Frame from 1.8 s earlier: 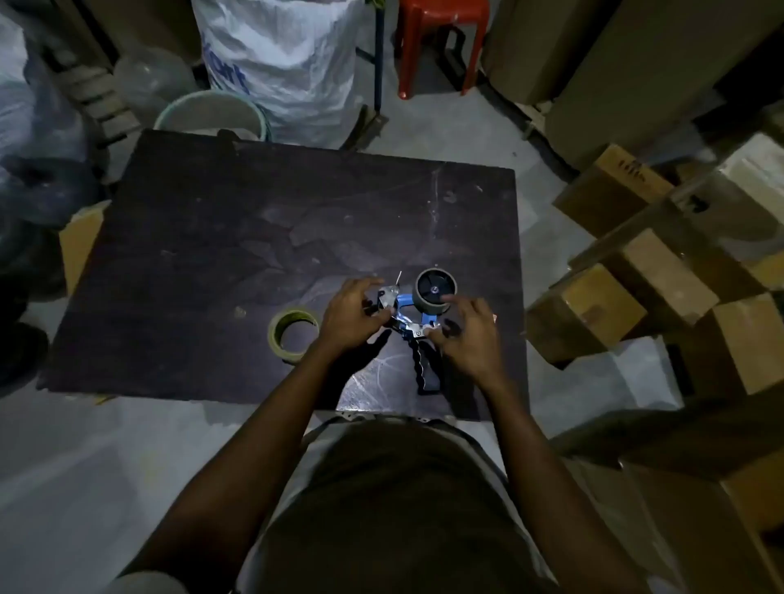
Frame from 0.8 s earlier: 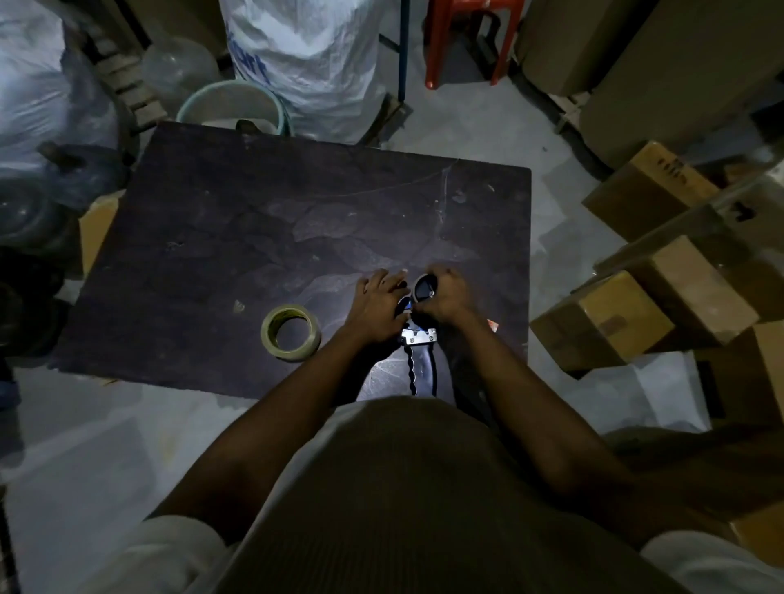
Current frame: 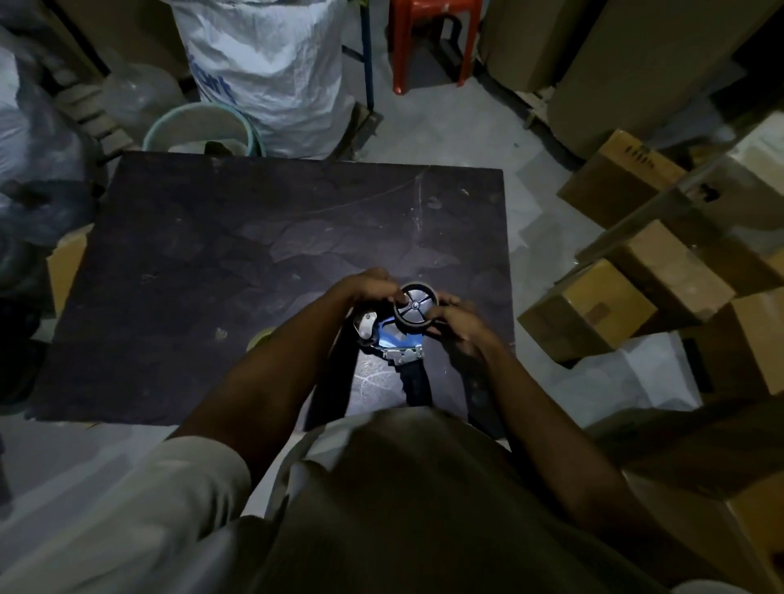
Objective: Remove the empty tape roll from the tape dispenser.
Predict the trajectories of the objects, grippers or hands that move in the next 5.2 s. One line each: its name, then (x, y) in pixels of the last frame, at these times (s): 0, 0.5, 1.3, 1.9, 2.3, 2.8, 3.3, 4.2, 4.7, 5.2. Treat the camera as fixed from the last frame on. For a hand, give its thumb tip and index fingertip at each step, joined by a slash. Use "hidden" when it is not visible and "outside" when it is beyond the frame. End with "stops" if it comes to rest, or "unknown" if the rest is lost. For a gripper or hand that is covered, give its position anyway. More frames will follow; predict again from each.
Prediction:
blue tape dispenser with black handle: (401, 339) (394, 344) (392, 347) (392, 348) (390, 347) (385, 349) (383, 352) (388, 336) stops
empty cardboard tape core: (416, 305) (401, 305) (393, 305) (394, 307) (393, 305) (389, 304) (382, 310) (382, 294) (431, 261) (452, 266)
left hand: (402, 302)/(396, 305) (375, 298)/(381, 299) (378, 304)/(374, 304) (380, 308)/(375, 307) (381, 308)/(372, 311) (382, 300)/(365, 309) (371, 313)/(360, 318) (384, 269)/(380, 282) (368, 272)/(368, 273) (300, 316)/(311, 311)
right hand: (427, 321)/(423, 303) (410, 308)/(417, 292) (405, 308)/(409, 297) (408, 312)/(411, 301) (401, 309)/(407, 300) (397, 304)/(404, 295) (391, 309)/(397, 297) (385, 294)/(390, 272) (415, 291)/(440, 241) (427, 281)/(468, 244)

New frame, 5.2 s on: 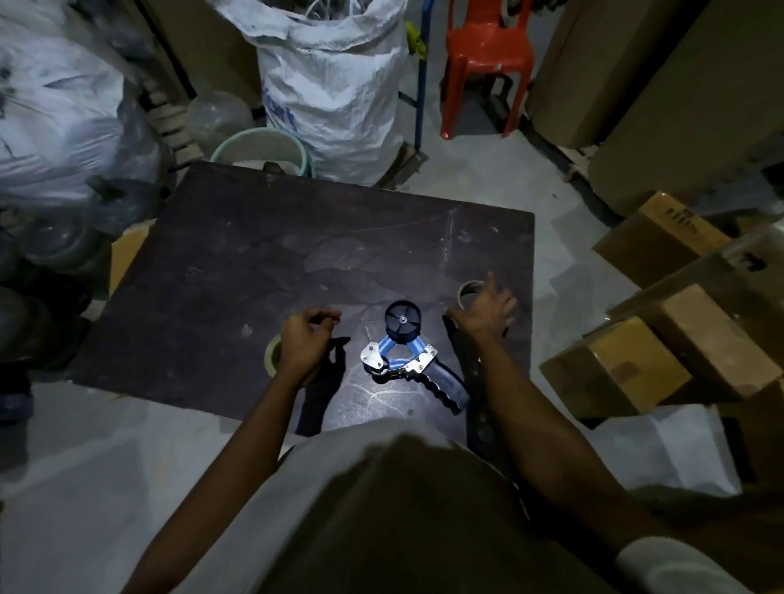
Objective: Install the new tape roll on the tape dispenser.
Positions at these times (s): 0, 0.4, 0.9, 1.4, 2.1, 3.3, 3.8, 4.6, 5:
full roll of clear yellowish tape: (278, 356) (278, 356) (274, 365) (275, 279) (394, 267) (402, 276) (400, 268) (393, 290) (400, 301)
left hand: (323, 321)/(334, 318) (239, 355)/(247, 349) (247, 404)/(246, 396) (276, 305)/(290, 307) (395, 273)/(395, 267) (394, 270)/(400, 266) (384, 272)/(391, 264) (392, 277)/(387, 266) (388, 291)/(385, 286)
right hand: (448, 308)/(493, 278) (305, 351)/(304, 307) (298, 388)/(302, 370) (314, 290)/(320, 284) (409, 278)/(420, 247) (425, 265)/(426, 257) (419, 264)/(427, 257) (401, 299)/(409, 264) (417, 310)/(403, 275)

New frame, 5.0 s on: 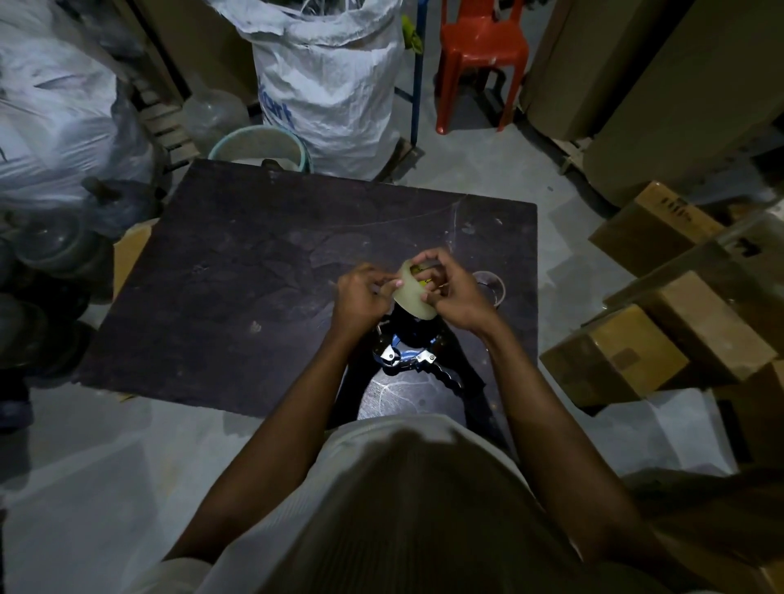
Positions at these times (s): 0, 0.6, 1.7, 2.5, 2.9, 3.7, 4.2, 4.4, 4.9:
full roll of clear yellowish tape: (418, 289) (415, 290) (403, 288) (402, 276) (406, 279) (411, 298) (410, 302) stops
left hand: (399, 282)/(396, 278) (391, 294)/(392, 291) (414, 266)/(386, 270) (383, 251)/(395, 263) (398, 251)/(401, 259) (388, 287)/(390, 293) (387, 294)/(388, 300) stops
right hand: (428, 301)/(414, 266) (419, 302)/(410, 282) (416, 290)/(418, 276) (435, 282)/(430, 280) (427, 267)/(432, 263) (427, 301)/(434, 298) (423, 297)/(431, 298) (424, 298)/(432, 298) (429, 300)/(434, 295)

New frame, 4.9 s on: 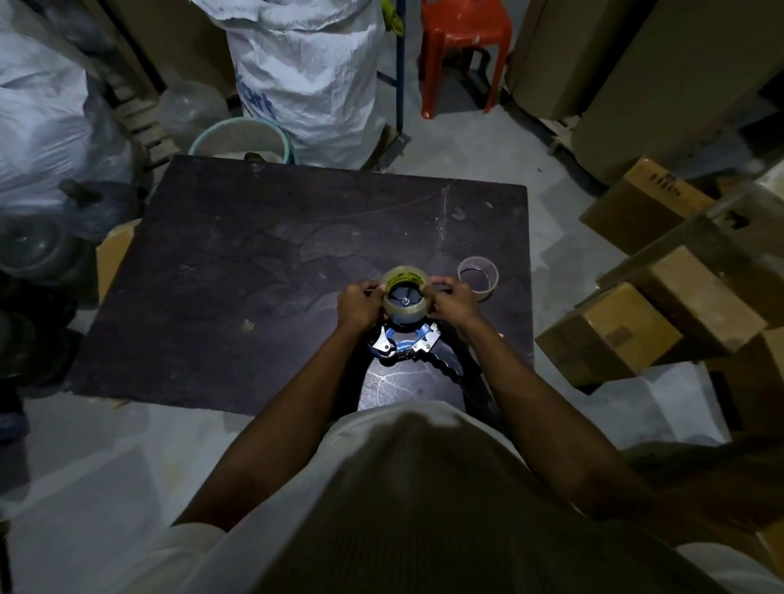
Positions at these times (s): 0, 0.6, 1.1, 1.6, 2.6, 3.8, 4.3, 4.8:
blue tape dispenser with black handle: (409, 336) (409, 336) (409, 336) (409, 336) (392, 332) (396, 333) (400, 343) (402, 330)
full roll of clear yellowish tape: (407, 294) (405, 297) (406, 299) (406, 302) (421, 307) (419, 307) (417, 313) (422, 321)
left hand: (382, 287)/(384, 292) (386, 289)/(381, 293) (386, 291)/(382, 297) (387, 295)/(376, 320) (372, 338)/(372, 330) (381, 323)/(382, 313) (393, 307)/(383, 313) (408, 319)/(394, 321)
right hand: (422, 288)/(427, 283) (422, 292)/(427, 286) (421, 295)/(427, 289) (416, 302)/(423, 302) (400, 356)/(411, 352) (409, 332)/(416, 281) (417, 345)/(422, 285) (431, 329)/(433, 319)

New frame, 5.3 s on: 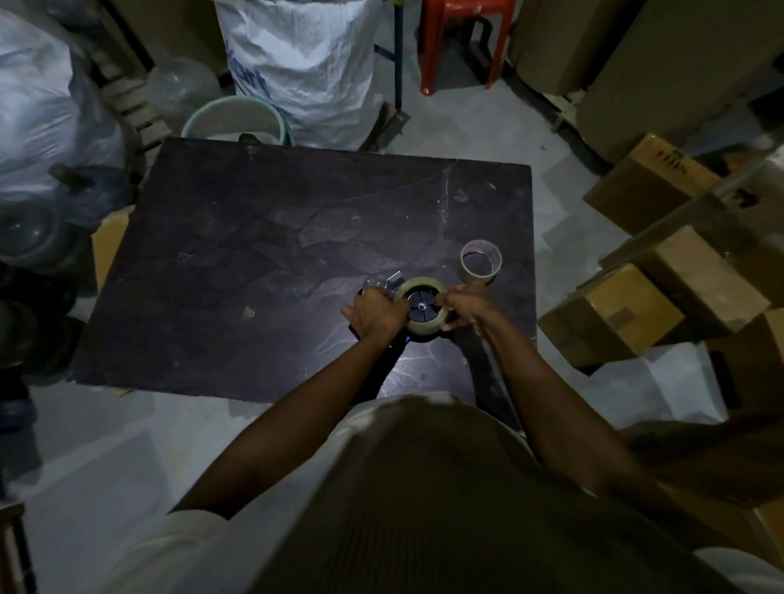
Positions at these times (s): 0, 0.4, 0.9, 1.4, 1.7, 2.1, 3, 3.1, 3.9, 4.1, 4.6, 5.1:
blue tape dispenser with black handle: (403, 316) (409, 320) (408, 320) (413, 322) (408, 330) (409, 327) (408, 331) (408, 332) (405, 328) (407, 327) (412, 324) (414, 324)
full roll of clear yellowish tape: (421, 305) (426, 308) (427, 305) (435, 297) (443, 289) (451, 294) (437, 306) (437, 305) (435, 310) (434, 313) stops
left hand: (400, 303)/(396, 306) (419, 308)/(404, 316) (421, 297)/(406, 311) (419, 294)/(411, 300) (419, 304)/(420, 305) (402, 303)/(407, 308) (404, 308)/(414, 305) (403, 307)/(413, 302) (396, 324)/(389, 297) (396, 320)/(391, 301) (433, 342)/(421, 306) (438, 334)/(424, 302)
right hand: (435, 304)/(441, 304) (431, 318)/(444, 313) (438, 304)/(448, 294) (429, 287)/(450, 280) (442, 294)/(443, 253) (421, 279)/(459, 263) (426, 330)/(441, 289) (437, 341)/(444, 275) (417, 340)/(441, 287) (417, 343)/(444, 288) (451, 345)/(456, 294) (451, 334)/(456, 330)

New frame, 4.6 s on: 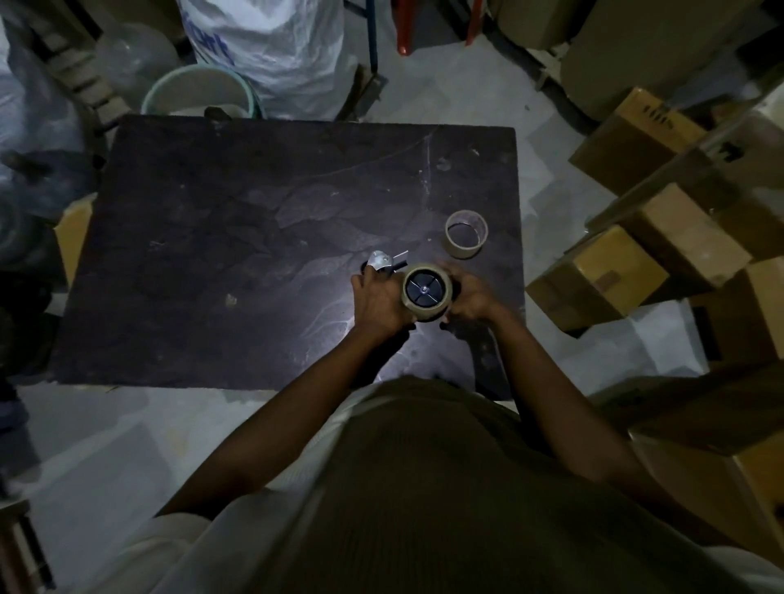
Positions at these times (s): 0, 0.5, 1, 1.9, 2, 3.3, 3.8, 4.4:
blue tape dispenser with black handle: (399, 301) (402, 302) (399, 308) (384, 303) (385, 306) (395, 314) (394, 313) (389, 320)
left hand: (421, 319)/(408, 283) (426, 311)/(410, 279) (397, 290)/(396, 284) (366, 307)/(372, 285) (365, 310)/(368, 287) (386, 300)/(387, 295) (392, 290)/(383, 294) (386, 301)/(380, 304)
right hand: (440, 320)/(443, 268) (439, 309)/(444, 305) (408, 316)/(421, 268) (380, 323)/(391, 295) (364, 333)/(384, 311) (408, 320)/(429, 262) (402, 317)/(414, 274) (381, 339)/(393, 295)

